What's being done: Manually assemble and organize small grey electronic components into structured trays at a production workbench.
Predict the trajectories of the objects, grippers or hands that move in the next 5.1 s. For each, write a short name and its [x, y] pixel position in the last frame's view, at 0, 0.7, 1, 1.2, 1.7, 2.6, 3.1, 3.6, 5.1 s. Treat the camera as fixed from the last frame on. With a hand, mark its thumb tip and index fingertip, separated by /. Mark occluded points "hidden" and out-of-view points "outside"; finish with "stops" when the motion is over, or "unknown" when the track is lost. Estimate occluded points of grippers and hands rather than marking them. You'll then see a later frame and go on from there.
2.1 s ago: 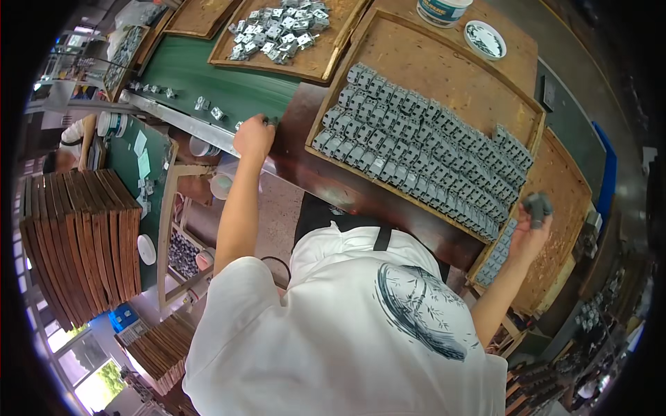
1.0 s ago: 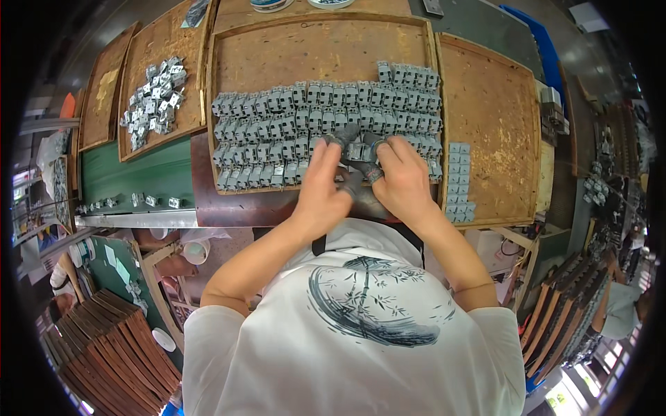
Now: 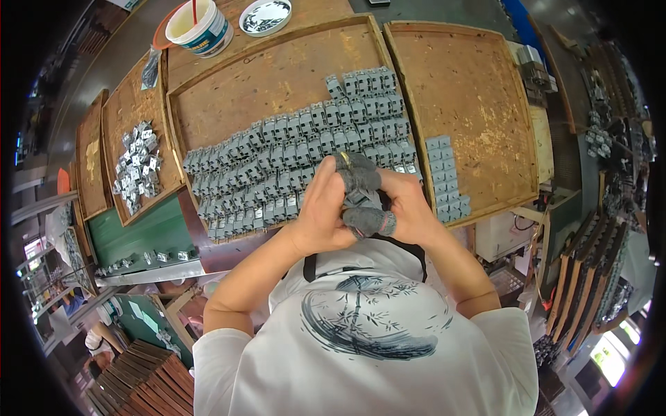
grey and metal switch module: [355, 196] [330, 118] [317, 87] [328, 86] [320, 90] stops
grey and metal switch module: [184, 255] [184, 255] [184, 255] [184, 255] [184, 255] [284, 203] [314, 189] [331, 179] [361, 182]
small grey plastic cover: hidden hidden [449, 143] [448, 140] [483, 128] [322, 192] [331, 188] [349, 185] [367, 187]
left hand: [374, 218]/[365, 176] [336, 129]/[331, 91] [313, 97]/[321, 82] [330, 99]/[332, 77] [211, 208]/[197, 199] [294, 213]/[291, 180] [314, 205]/[311, 165] [336, 196]/[327, 144] [371, 203]/[379, 158]
right hand: [352, 216]/[355, 185] [426, 152]/[424, 143] [452, 145]/[454, 137] [445, 141]/[447, 136] [481, 127]/[482, 115] [331, 207]/[333, 185] [346, 203]/[346, 188] [343, 196]/[360, 175] [358, 204]/[376, 188]

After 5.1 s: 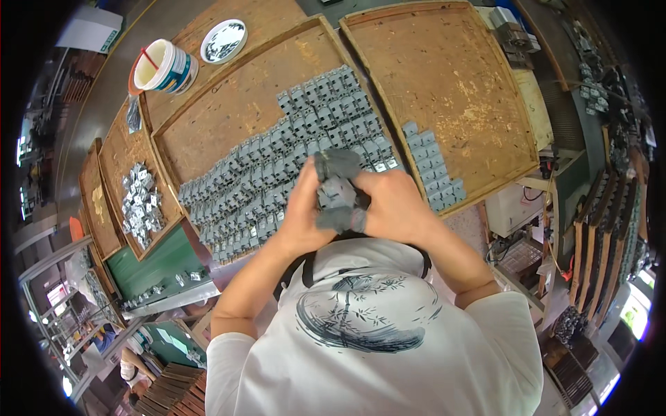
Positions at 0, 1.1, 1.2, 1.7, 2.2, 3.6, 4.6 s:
grey and metal switch module: [333, 192] [275, 109] [281, 108] stops
grey and metal switch module: [196, 276] [196, 276] [196, 276] [202, 270] [214, 256] [251, 113] [272, 113]
small grey plastic cover: hidden [422, 117] [422, 123] [395, 125] [269, 217] hidden hidden
small grey plastic cover: hidden hidden hidden hidden hidden [441, 132] [439, 105]
left hand: [350, 209]/[346, 165] [281, 121]/[285, 97] [274, 120]/[269, 92] [208, 269]/[198, 268] [236, 255]/[219, 231] [251, 118]/[244, 95] [191, 266]/[181, 266]
right hand: [338, 212]/[354, 192] [424, 116]/[421, 99] [420, 121]/[415, 105] [387, 121]/[381, 104] [275, 229]/[264, 204] [444, 132]/[445, 121] [439, 100]/[436, 85]

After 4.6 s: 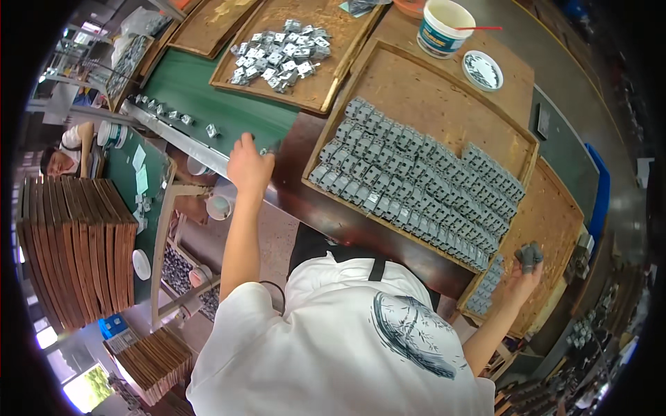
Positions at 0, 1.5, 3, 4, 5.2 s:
grey and metal switch module: [262, 152] [442, 218] [457, 143] [465, 150] [465, 150]
grey and metal switch module: [212, 131] [212, 131] [212, 131] [234, 136] [402, 207]
small grey plastic cover: [528, 256] [447, 227] hidden hidden hidden
small grey plastic cover: hidden hidden [497, 268] [499, 259] [457, 222]
left hand: [265, 147]/[256, 136] [422, 245]/[450, 205] [447, 142]/[462, 124] [240, 138]/[225, 127] [402, 215]/[408, 195]
right hand: [532, 255]/[536, 245] [444, 239]/[456, 233] [501, 272]/[505, 268] [498, 259]/[503, 251] [449, 218]/[448, 215]

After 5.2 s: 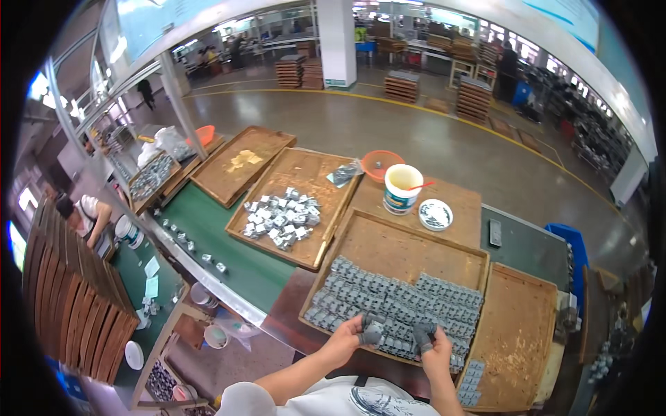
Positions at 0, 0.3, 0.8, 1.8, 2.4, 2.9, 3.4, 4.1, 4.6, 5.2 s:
grey and metal switch module: [375, 328] [352, 326] [357, 321] [387, 324] [399, 335] [402, 345] [405, 265] [414, 276] stops
small grey plastic cover: [425, 334] [408, 329] [406, 324] [399, 333] hidden hidden hidden hidden hidden hidden
small grey plastic cover: hidden hidden hidden hidden hidden hidden hidden [489, 372] [518, 351] [485, 314]
left hand: [376, 335]/[380, 321] [363, 334]/[365, 317] [372, 331]/[373, 314] [379, 336]/[387, 318] [392, 353]/[402, 323] [393, 364]/[393, 346] [393, 267]/[404, 259] [415, 325]/[430, 314] outside [183, 408]/[138, 405]
right hand: [417, 332]/[416, 331] [402, 326]/[401, 327] [403, 317]/[401, 317] [402, 345]/[411, 332] [405, 346]/[412, 340] [391, 355]/[400, 350] [494, 374]/[496, 373] [489, 368]/[486, 368] [522, 350]/[522, 349] [488, 310]/[489, 308]

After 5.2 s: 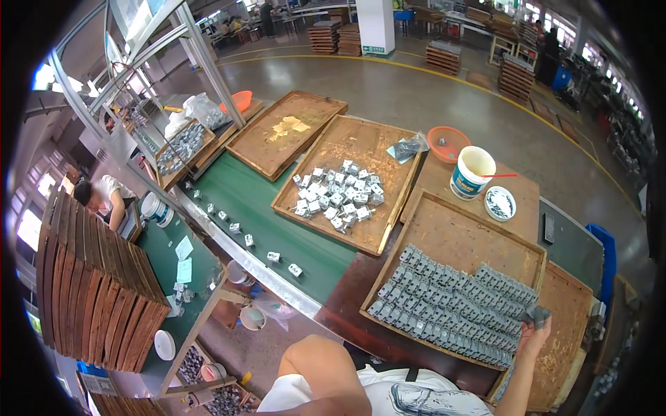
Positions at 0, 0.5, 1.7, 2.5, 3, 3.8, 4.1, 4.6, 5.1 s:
grey and metal switch module: [295, 269] hidden [461, 323] [460, 327] [460, 342] [465, 260] [474, 268] stops
grey and metal switch module: [274, 256] [274, 256] [274, 256] [274, 256] [274, 256] [274, 256] [274, 256] [290, 268] [459, 319]
small grey plastic cover: [537, 315] [528, 326] [469, 332] [467, 332] hidden hidden hidden hidden hidden
small grey plastic cover: hidden hidden hidden hidden hidden [515, 372] [515, 375] [534, 347] [476, 338]
left hand: outside [318, 277]/[303, 262] [449, 333]/[457, 313] [451, 340]/[460, 317] [452, 360]/[470, 328] [455, 260]/[462, 255] [449, 280]/[460, 262] [293, 267]/[285, 264] [441, 325]/[444, 304]
right hand: [540, 312]/[540, 309] [529, 321]/[531, 312] [466, 341]/[479, 330] [469, 343]/[475, 332] [446, 355]/[449, 345] [516, 376]/[520, 373] [514, 375]/[517, 375] [537, 344]/[540, 336] [475, 342]/[481, 331]

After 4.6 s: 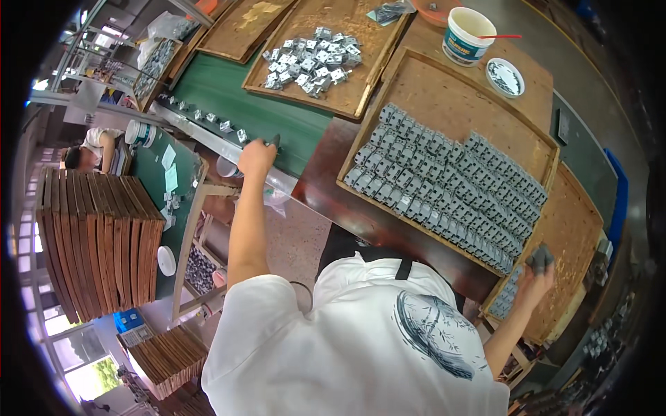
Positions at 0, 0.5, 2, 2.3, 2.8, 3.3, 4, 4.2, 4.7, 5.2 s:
grey and metal switch module: [266, 146] [439, 192] [478, 240] [476, 133] [462, 129] [462, 134] stops
grey and metal switch module: [242, 135] [242, 135] [242, 135] [242, 135] [242, 135] [242, 135] [262, 148] [268, 151] [262, 143] [489, 216]
small grey plastic cover: [538, 259] [471, 227] hidden hidden hidden hidden hidden hidden hidden hidden
small grey plastic cover: hidden hidden hidden hidden [509, 279] [508, 282] [538, 297] [546, 280] [521, 246] [482, 224]
left hand: [270, 144]/[263, 142] [425, 200]/[429, 174] [458, 250]/[482, 227] [459, 146]/[470, 123] [445, 129]/[457, 127] [443, 133]/[460, 122] [283, 147]/[284, 134] [276, 153]/[274, 140] [272, 143]/[262, 141] [448, 217]/[459, 190]
right hand: [541, 257]/[545, 248] [469, 232]/[477, 218] [460, 244]/[467, 236] [510, 261]/[515, 259] [506, 283]/[511, 280] [506, 286]/[511, 285] [534, 295]/[540, 287] [551, 281]/[553, 267] [525, 242]/[528, 229] [475, 233]/[487, 214]

